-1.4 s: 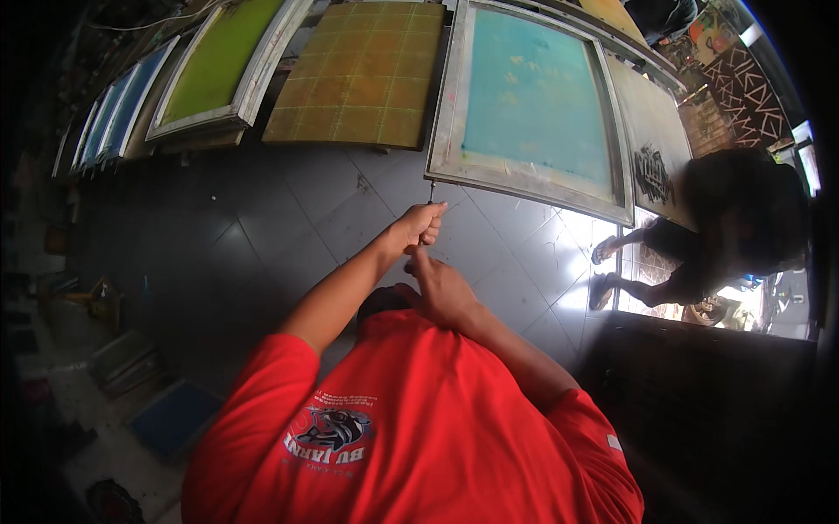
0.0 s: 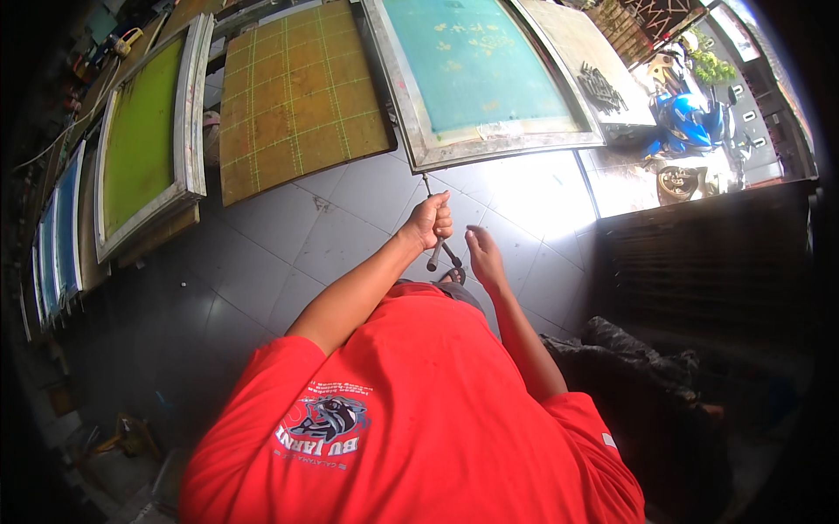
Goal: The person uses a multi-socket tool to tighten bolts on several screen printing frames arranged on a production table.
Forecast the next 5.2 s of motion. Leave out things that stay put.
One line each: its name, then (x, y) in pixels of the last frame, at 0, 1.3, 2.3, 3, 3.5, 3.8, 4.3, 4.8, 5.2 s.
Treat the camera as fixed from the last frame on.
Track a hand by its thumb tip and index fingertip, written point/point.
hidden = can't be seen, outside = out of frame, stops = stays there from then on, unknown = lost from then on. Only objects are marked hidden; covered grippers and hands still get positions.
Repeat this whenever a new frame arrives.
right hand: (460, 237)/(458, 235) (452, 242)/(445, 260) (458, 240)/(455, 257) (460, 233)/(457, 230) (459, 243)/(470, 250) (450, 250)/(456, 244) (467, 234)/(464, 251) (412, 281)/(418, 262) (461, 247)/(451, 263)

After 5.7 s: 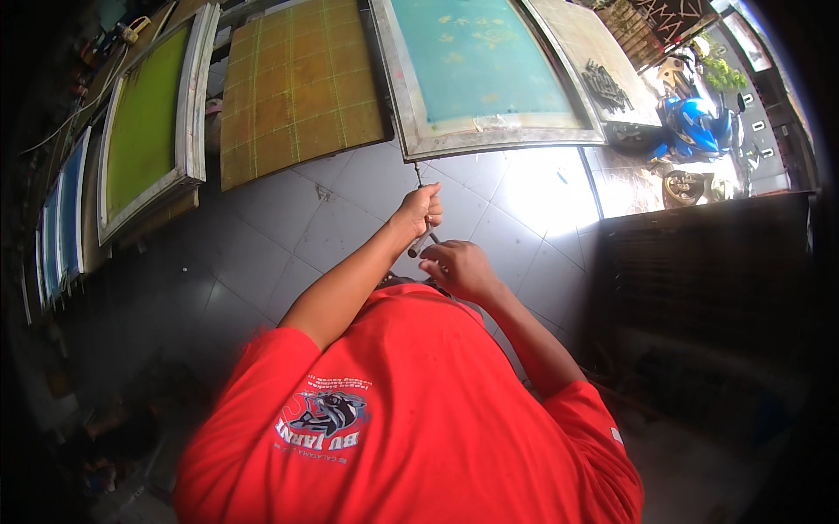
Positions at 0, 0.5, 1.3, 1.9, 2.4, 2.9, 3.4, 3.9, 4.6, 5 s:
right hand: (430, 255)/(437, 247) (466, 230)/(461, 244) (459, 237)/(451, 249) (461, 239)/(457, 240) (470, 236)/(470, 242) (445, 247)/(446, 230) (464, 235)/(458, 244) (465, 236)/(472, 233) (460, 232)/(433, 241) (450, 233)/(445, 249)

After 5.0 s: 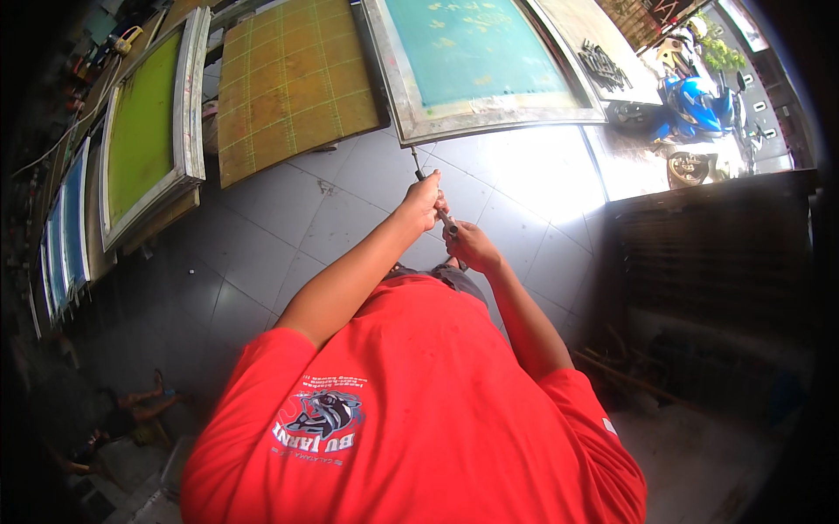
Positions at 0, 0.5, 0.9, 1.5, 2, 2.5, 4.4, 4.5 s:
Y-shaped metal socket wrench: (443, 216) (432, 217) (422, 218) (432, 221) stops
right hand: (451, 219)/(446, 234) (450, 221)/(467, 230) (418, 240)/(429, 226) (461, 223)/(453, 237) (415, 255)/(414, 230) (461, 222)/(465, 231) (424, 239)/(452, 235) (423, 240)/(451, 233)

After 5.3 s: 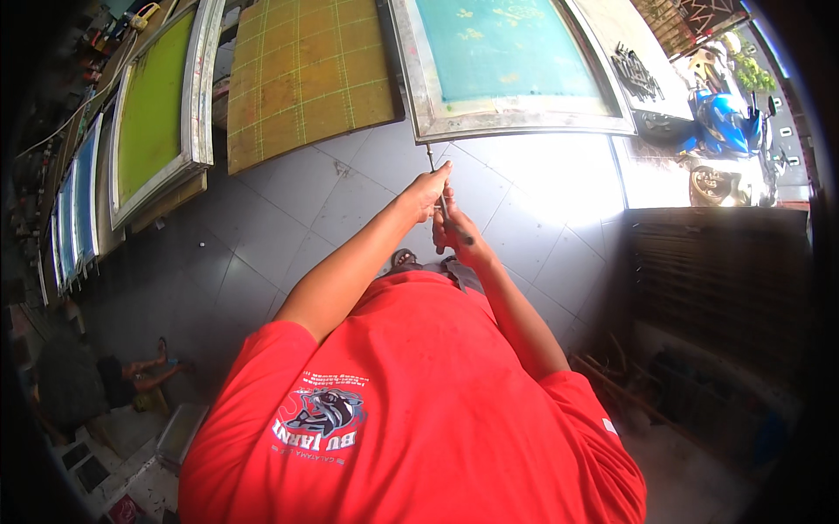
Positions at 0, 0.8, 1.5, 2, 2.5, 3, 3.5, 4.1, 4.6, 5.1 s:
left hand: (450, 162)/(447, 184) (447, 174)/(448, 187) (445, 168)/(446, 186) (443, 168)/(445, 185) (443, 166)/(446, 183) (430, 166)/(443, 178) (454, 121)/(434, 94) (476, 138)/(476, 116) (489, 138)/(485, 113) (420, 176)/(417, 179)
right hand: (452, 201)/(441, 233) (425, 220)/(447, 218) (484, 214)/(437, 234) (471, 204)/(451, 227) (452, 207)/(447, 228) (471, 200)/(443, 228) (447, 209)/(442, 224) (432, 220)/(438, 239) (434, 233)/(454, 238) (438, 220)/(456, 234)

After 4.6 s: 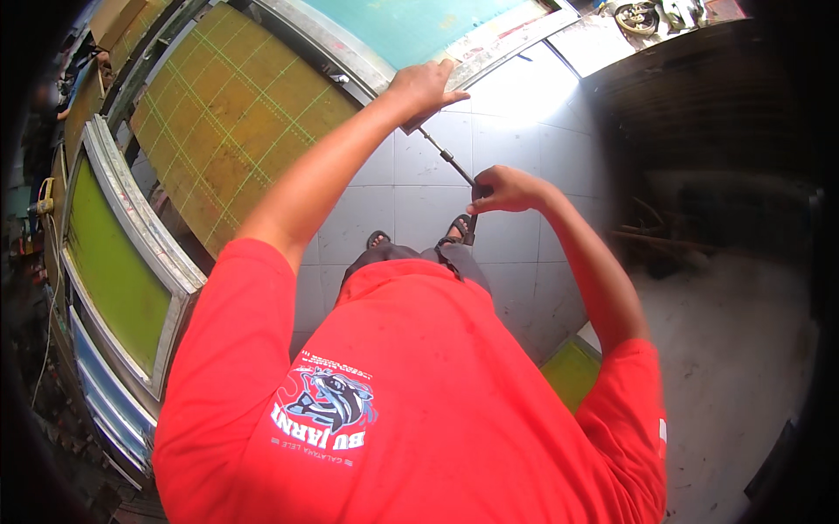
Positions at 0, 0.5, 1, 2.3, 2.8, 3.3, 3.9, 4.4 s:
left hand: (466, 91)/(445, 69) (423, 164)/(418, 168) (440, 152)/(457, 165) (410, 107)/(393, 85) (410, 104)/(391, 84) (413, 105)/(394, 84) stops
right hand: (470, 210)/(487, 203) (462, 195)/(483, 197) (541, 196)/(540, 190) (459, 189)/(472, 187) (466, 178)/(473, 181) (466, 186)/(464, 196) (470, 185)/(471, 196) (472, 182)/(475, 191)

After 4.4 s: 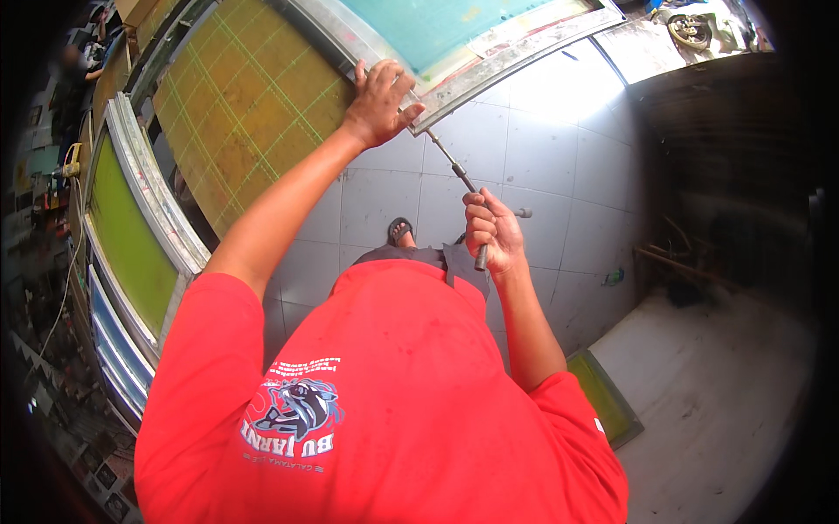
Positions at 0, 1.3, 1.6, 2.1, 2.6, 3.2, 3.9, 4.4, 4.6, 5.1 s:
left hand: (425, 108)/(411, 82) (429, 118)/(415, 87) (433, 116)/(417, 81) (429, 116)/(414, 82) (429, 114)/(413, 81) (427, 112)/(413, 82) (425, 115)/(410, 90) (425, 106)/(411, 82) (427, 105)/(413, 82) (413, 90)/(411, 80)

